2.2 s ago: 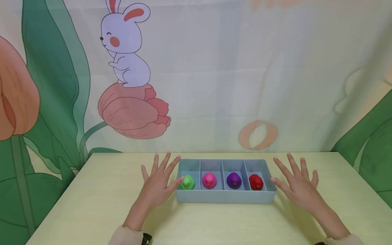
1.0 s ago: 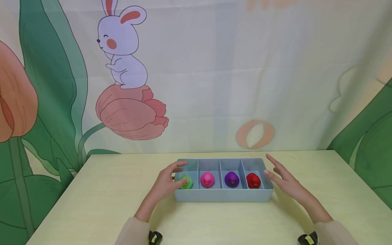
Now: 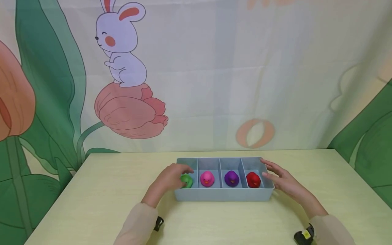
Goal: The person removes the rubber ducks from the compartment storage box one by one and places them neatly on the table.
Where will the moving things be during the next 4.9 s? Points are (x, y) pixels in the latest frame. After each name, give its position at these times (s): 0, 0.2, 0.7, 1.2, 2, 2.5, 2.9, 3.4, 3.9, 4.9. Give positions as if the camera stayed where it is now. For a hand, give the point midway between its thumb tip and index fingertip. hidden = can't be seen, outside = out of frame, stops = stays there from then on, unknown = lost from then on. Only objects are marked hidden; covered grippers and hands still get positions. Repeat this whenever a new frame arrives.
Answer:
green rubber duck: (187, 181) (187, 181) (189, 179) (188, 170) (174, 159) (166, 160) (165, 163) stops
left hand: (191, 174) (190, 175) (191, 172) (190, 165) (177, 154) (169, 155) (168, 156) (169, 158) (169, 158) (179, 158)

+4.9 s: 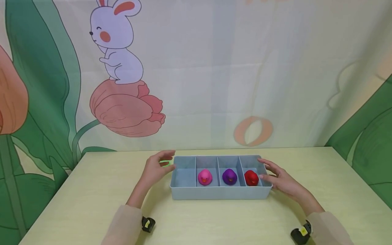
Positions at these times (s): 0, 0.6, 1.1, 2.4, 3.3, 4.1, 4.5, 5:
pink rubber duck: (205, 177) (205, 177) (205, 177) (207, 177) (206, 172) (198, 163) (189, 161) (173, 159)
left hand: (177, 156) (192, 163) (205, 167) (207, 172) (208, 168) (199, 160) (190, 156) (175, 154)

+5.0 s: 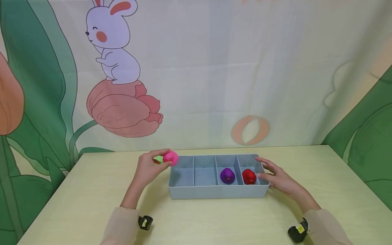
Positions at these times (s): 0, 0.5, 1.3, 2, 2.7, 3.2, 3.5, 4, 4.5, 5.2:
pink rubber duck: (171, 159) (157, 159) (148, 162) stops
left hand: (173, 154) (160, 154) (152, 156) (151, 158) (151, 158) (154, 154) (160, 155) (178, 157) (196, 159) (220, 164)

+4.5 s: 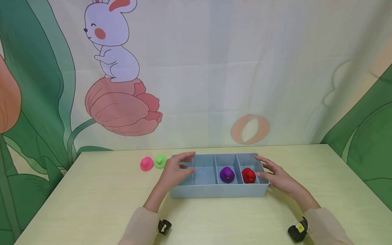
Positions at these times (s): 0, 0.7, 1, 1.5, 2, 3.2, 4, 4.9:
purple rubber duck: (227, 175) (227, 175) (227, 175) (227, 175) (229, 175) (227, 169) (211, 162) (178, 158)
left hand: (196, 158) (220, 163) (226, 166) (228, 166) (227, 169) (227, 165) (212, 158) (180, 154)

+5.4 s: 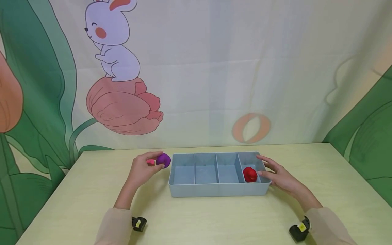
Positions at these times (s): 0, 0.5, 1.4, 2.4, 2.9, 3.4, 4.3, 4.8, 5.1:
purple rubber duck: (163, 161) (159, 167) (160, 174) stops
left hand: (166, 156) (162, 162) (164, 168) (165, 166) (174, 162) (191, 161) (233, 164) (247, 165) (251, 166)

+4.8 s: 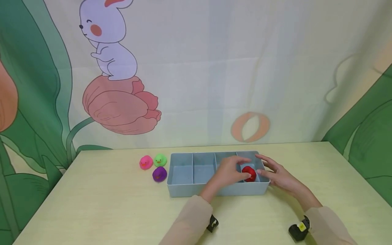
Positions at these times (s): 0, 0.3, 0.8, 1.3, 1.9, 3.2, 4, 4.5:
red rubber duck: (249, 174) (249, 174) (252, 174) (253, 173) (250, 166) (207, 154) (170, 155) (154, 162)
left hand: (246, 164) (250, 165) (250, 167) (250, 167) (249, 162) (208, 149) (172, 151) (157, 157)

